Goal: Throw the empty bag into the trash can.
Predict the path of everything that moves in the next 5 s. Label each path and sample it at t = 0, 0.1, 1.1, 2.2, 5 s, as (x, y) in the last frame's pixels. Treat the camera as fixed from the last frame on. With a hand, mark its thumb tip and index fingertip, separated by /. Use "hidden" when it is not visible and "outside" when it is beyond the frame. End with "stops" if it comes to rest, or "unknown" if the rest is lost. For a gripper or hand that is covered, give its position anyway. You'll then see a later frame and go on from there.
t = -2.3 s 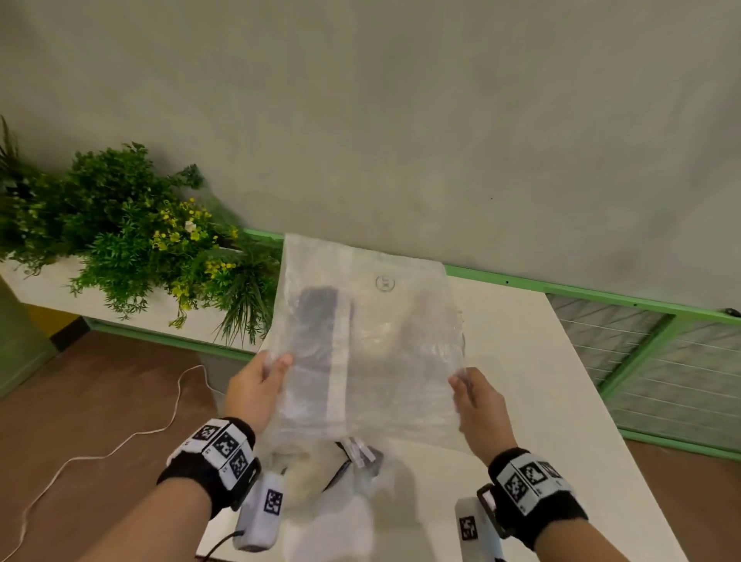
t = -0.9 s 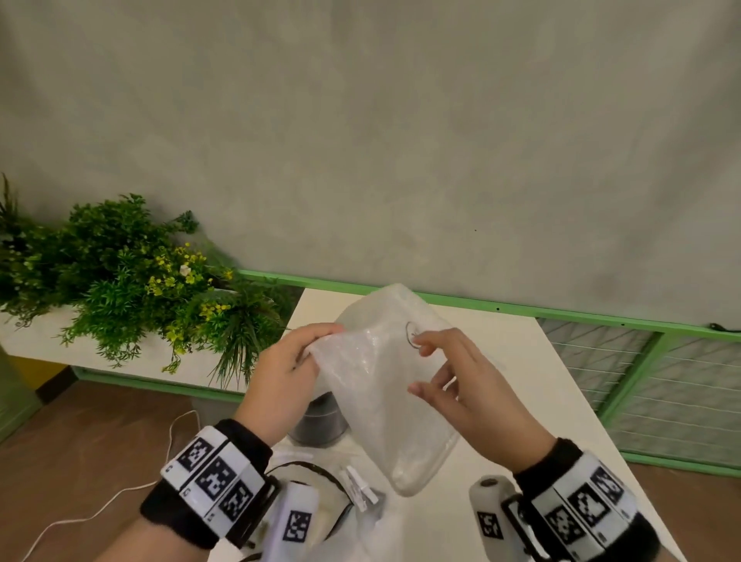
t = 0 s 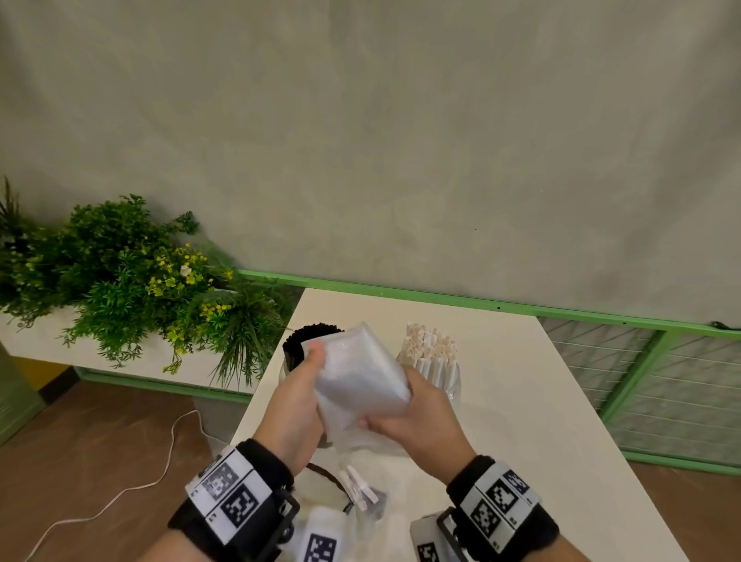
translucent plastic bag with round logo: (359, 382) (361, 385) (356, 376) (344, 397) outside
left hand: (319, 341)/(350, 346) (314, 342)/(328, 331) (356, 366)/(353, 379) (352, 385)/(351, 380) unknown
right hand: (358, 425)/(378, 375) (372, 419)/(382, 391) (364, 410)/(377, 348) (350, 440)/(362, 380) unknown

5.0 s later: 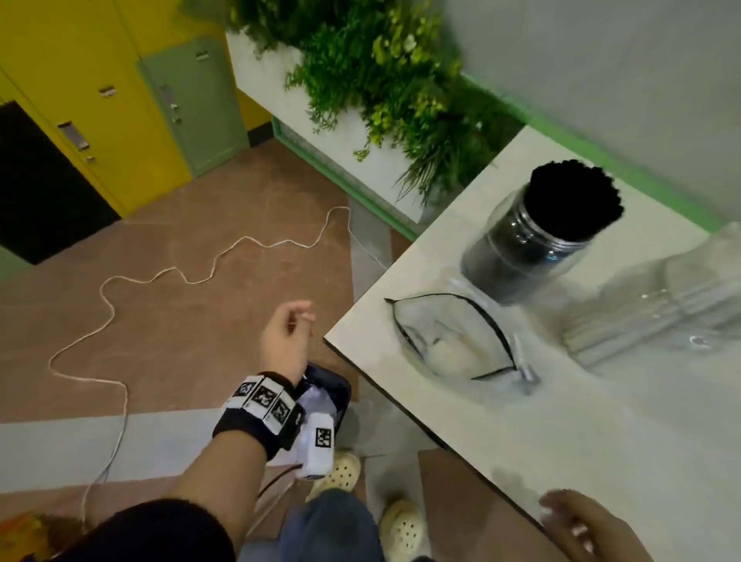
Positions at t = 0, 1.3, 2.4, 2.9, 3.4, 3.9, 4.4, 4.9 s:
frosted Dazy bag with black zipper: (457, 342) (566, 359) (517, 372) (509, 405) (501, 405) (530, 421) (510, 397) (493, 386)

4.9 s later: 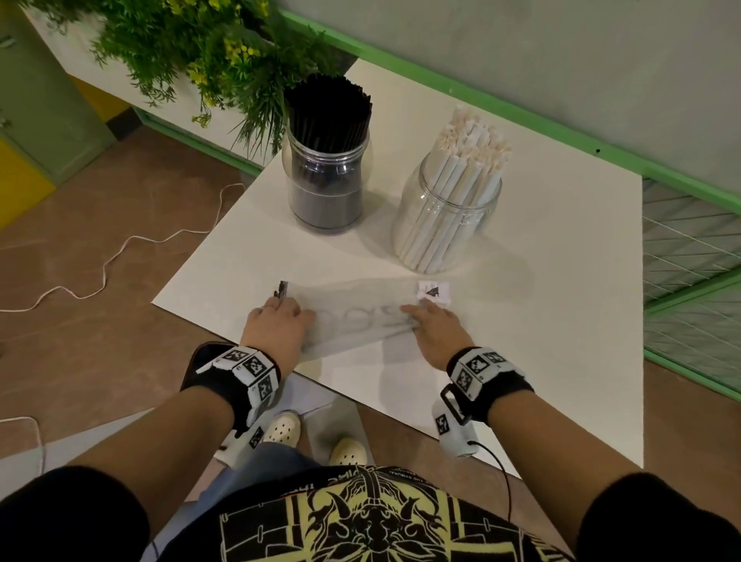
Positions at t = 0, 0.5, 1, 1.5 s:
frosted Dazy bag with black zipper: (359, 313) (366, 296) (366, 313) (330, 299)
left hand: (297, 334)/(313, 310) (379, 292)/(372, 276) (382, 311)/(351, 279) (350, 286)/(348, 283)
right hand: (414, 322)/(400, 307) (407, 286)/(409, 254) (378, 332)/(383, 306) (320, 328)/(326, 291)

